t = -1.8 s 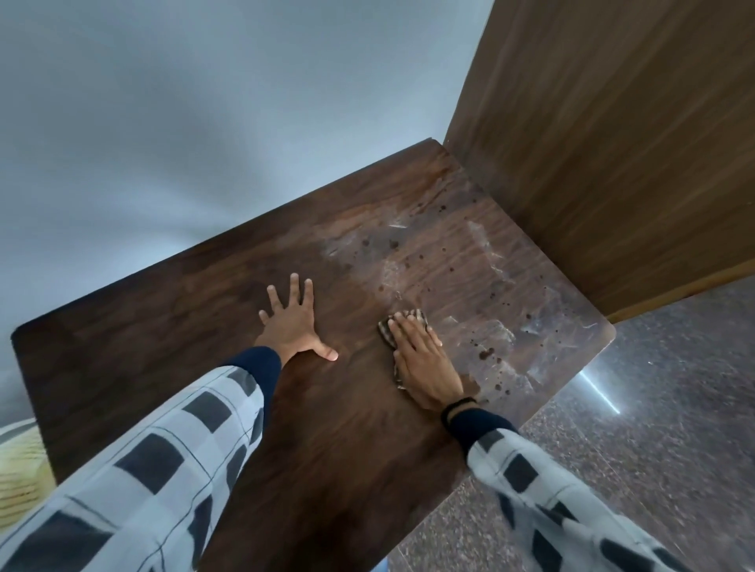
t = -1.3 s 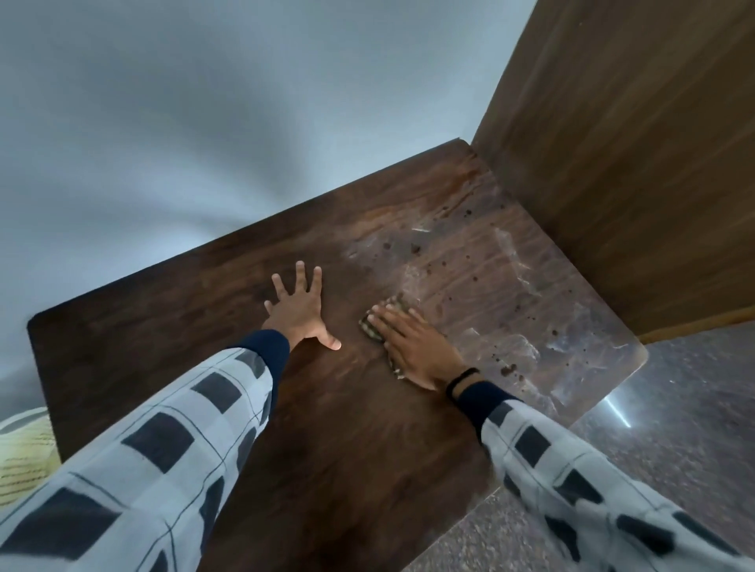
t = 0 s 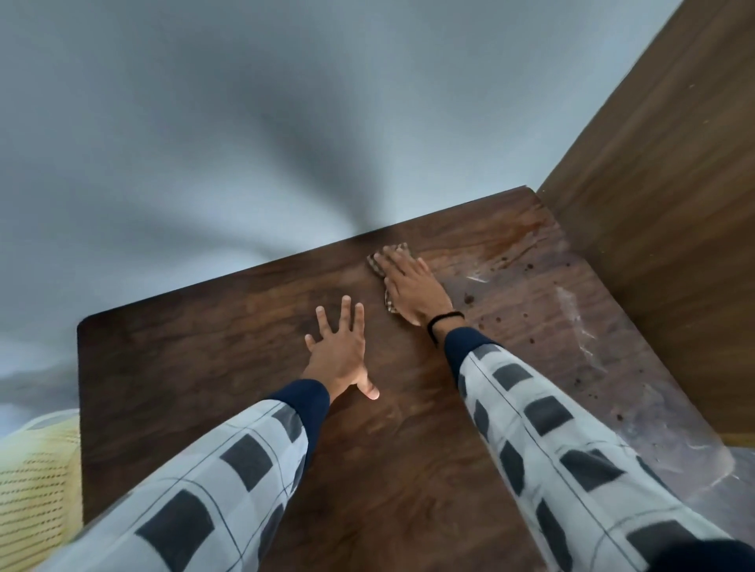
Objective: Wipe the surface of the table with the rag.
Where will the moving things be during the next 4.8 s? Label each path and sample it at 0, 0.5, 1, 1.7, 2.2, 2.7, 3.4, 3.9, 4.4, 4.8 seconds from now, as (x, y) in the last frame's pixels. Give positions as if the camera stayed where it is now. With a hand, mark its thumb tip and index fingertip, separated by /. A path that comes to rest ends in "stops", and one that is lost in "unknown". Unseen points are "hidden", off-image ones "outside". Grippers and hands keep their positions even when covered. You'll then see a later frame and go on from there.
checkered rag: (390, 264) (399, 288) (384, 264) (439, 260) (421, 290) (474, 287) (485, 346) (496, 349) (503, 369) (510, 383)
left hand: (375, 402)/(355, 307) (376, 403)/(358, 307) (376, 403)/(356, 308) (374, 402)/(354, 308) (376, 400)/(357, 306) (374, 401)/(354, 307) (376, 403)/(357, 308) (419, 416)/(408, 317) (440, 449)/(429, 346) (436, 449)/(428, 346)
right hand: (389, 277)/(380, 252) (398, 306)/(386, 281) (381, 277)/(367, 253) (436, 278)/(421, 250) (418, 310)/(405, 285) (470, 301)/(466, 276) (474, 370)/(469, 338) (490, 367)/(485, 337) (505, 390)/(499, 357) (501, 410)/(500, 374)

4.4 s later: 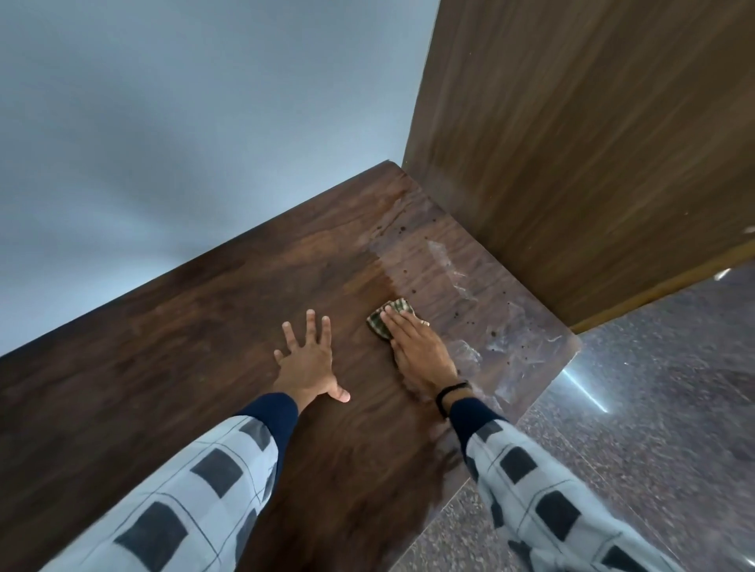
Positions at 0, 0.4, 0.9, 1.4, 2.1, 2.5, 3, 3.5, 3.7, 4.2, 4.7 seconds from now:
checkered rag: (392, 320) (398, 329) (408, 374) (435, 363) (457, 399) (430, 446) (459, 432) (445, 416) (405, 484) (467, 372) (437, 374)
left hand: (348, 403)/(323, 318) (346, 403)/(322, 318) (348, 403)/(325, 318) (347, 403)/(324, 318) (347, 408)/(326, 322) (351, 408)/(327, 322) (349, 406)/(328, 320) (350, 404)/(327, 318) (352, 405)/(326, 319) (395, 384)/(360, 305) (382, 356)/(342, 287)
right hand: (396, 336)/(388, 311) (396, 354)/(389, 324) (418, 397)/(399, 369) (434, 387)/(425, 357) (462, 423)/(449, 391) (430, 483)/(411, 449) (468, 462)/(447, 435) (453, 444)/(434, 413) (423, 522)/(390, 492) (472, 392)/(454, 368) (442, 395)/(426, 368)

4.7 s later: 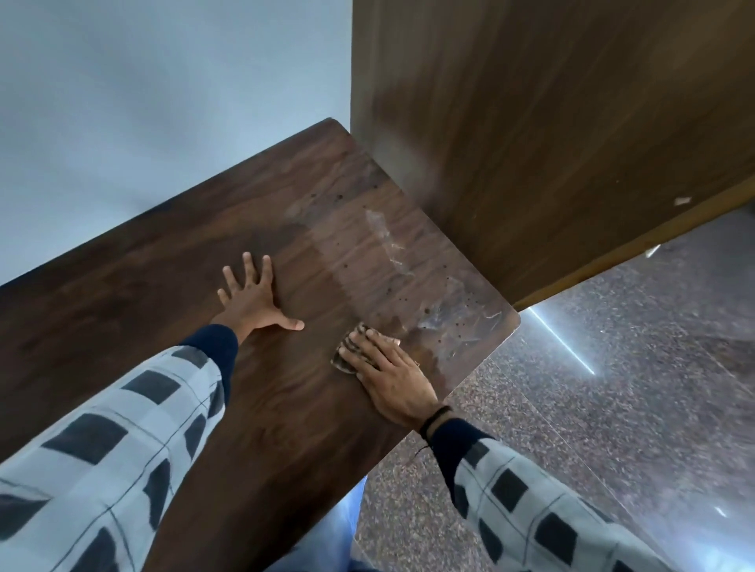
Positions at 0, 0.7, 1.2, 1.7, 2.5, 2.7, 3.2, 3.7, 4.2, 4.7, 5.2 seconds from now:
checkered rag: (359, 350) (348, 307) (356, 290) (353, 273) (330, 261) (337, 228) (304, 225) (308, 183) (307, 215) (327, 261) (357, 264)
left hand: (302, 332)/(264, 259) (302, 316)/(270, 244) (304, 313)/(270, 242) (304, 313)/(269, 241) (304, 314)/(271, 241) (303, 312)/(268, 239) stops
right hand: (362, 372)/(347, 344) (348, 326)/(335, 303) (363, 307)/(344, 280) (358, 290)/(347, 263) (334, 282)/(321, 254) (339, 246)/(331, 221) (308, 241)/(294, 221) (308, 197)/(299, 177) (312, 228)/(296, 208) (332, 283)/(314, 257) (357, 281)/(348, 256)

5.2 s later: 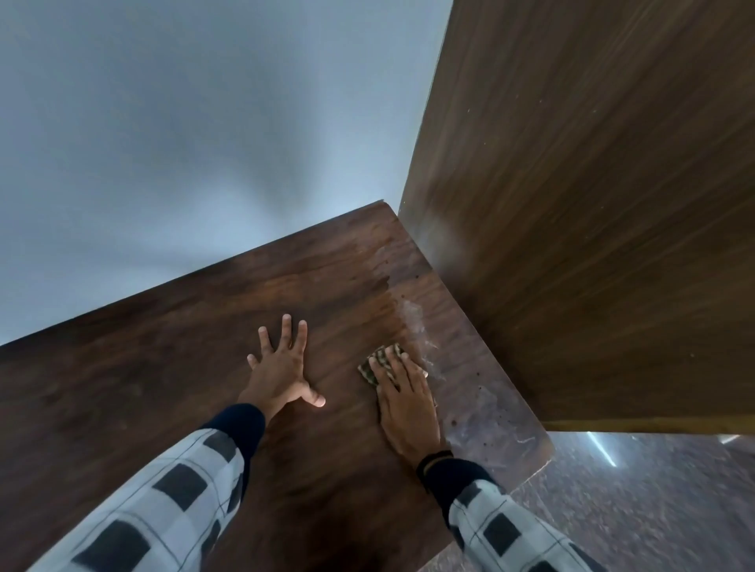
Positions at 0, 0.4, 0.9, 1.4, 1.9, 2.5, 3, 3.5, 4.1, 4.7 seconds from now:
checkered rag: (386, 366) (388, 422) (439, 440) (436, 469) (461, 441) (464, 458) (458, 394) (421, 384) (402, 348) (403, 302)
left hand: (322, 409)/(300, 322) (321, 410)/(299, 323) (320, 414)/(300, 326) (320, 414)/(300, 328) (396, 478)/(391, 379) (398, 477)/(391, 378) (400, 473)/(393, 378) (355, 377)/(343, 296) stops
right hand: (383, 385)/(378, 355) (395, 448)/(375, 417) (438, 464)/(432, 432) (439, 496)/(428, 461) (464, 463)/(456, 430) (471, 483)/(455, 452) (452, 414)/(448, 382) (423, 401)/(409, 373) (401, 367)/(393, 338) (401, 317)/(397, 293)

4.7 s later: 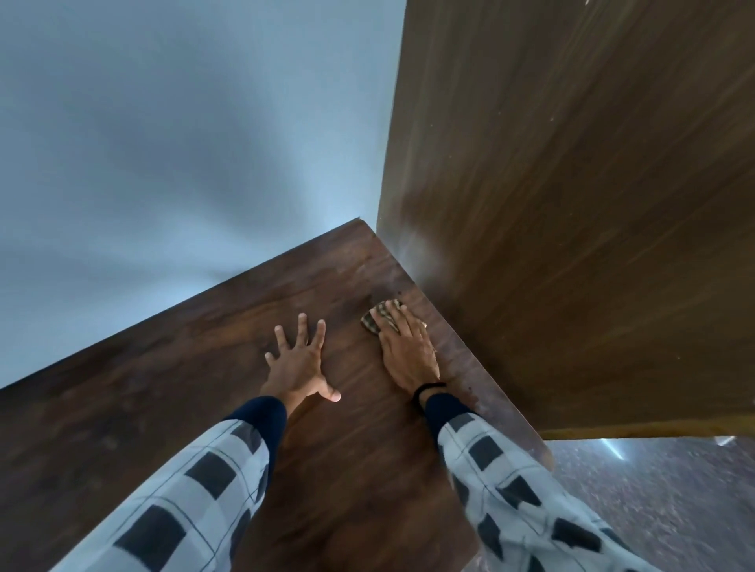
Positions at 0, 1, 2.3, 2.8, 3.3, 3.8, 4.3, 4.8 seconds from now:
checkered rag: (385, 317) (354, 265) (390, 284) (384, 331) (410, 333) (433, 336) (430, 372) (469, 365)
left hand: (337, 403)/(320, 320) (337, 400)/(319, 317) (333, 402)/(317, 317) (336, 401)/(318, 317) (334, 400)/(318, 316) (385, 443)/(368, 353) stops
right hand: (384, 333)/(378, 309) (356, 274)/(346, 258) (390, 297)/(387, 274) (386, 350)/(378, 322) (412, 351)/(404, 323) (429, 353)/(428, 325) (437, 389)/(428, 360) (464, 382)/(467, 353)

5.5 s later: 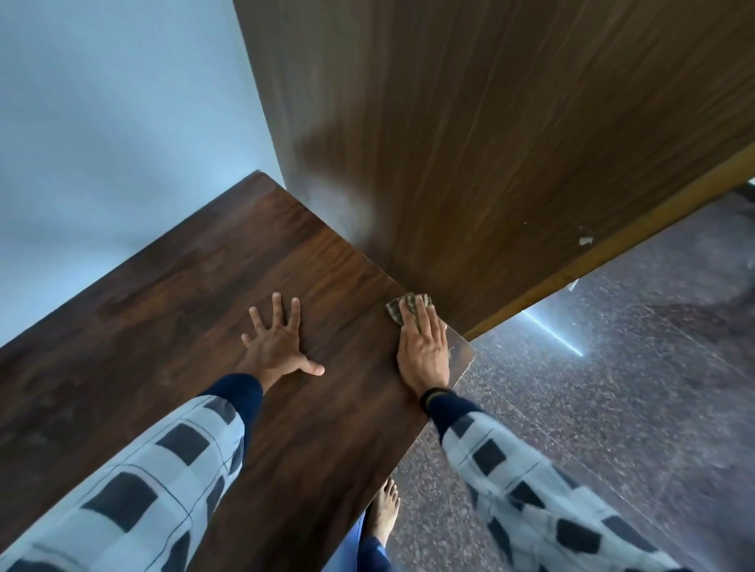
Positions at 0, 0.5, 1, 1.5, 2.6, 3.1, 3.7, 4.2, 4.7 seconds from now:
checkered rag: (409, 310) (396, 340) (421, 336) (441, 339) (415, 365) (406, 353) (386, 339) (362, 365) (361, 326)
left hand: (323, 376)/(294, 300) (323, 374)/(294, 298) (380, 412)/(364, 331) (380, 415)/(364, 333) (378, 418)/(364, 334) (378, 418)/(364, 334) (323, 393)/(304, 314) (317, 398)/(302, 316) (316, 396)/(299, 314)
right hand: (410, 330)/(409, 301) (399, 362)/(392, 332) (428, 355)/(418, 328) (433, 358)/(440, 329) (414, 392)/(412, 358) (407, 377)/(397, 348) (393, 355)/(380, 328) (366, 393)/(346, 364) (359, 352)/(350, 325)

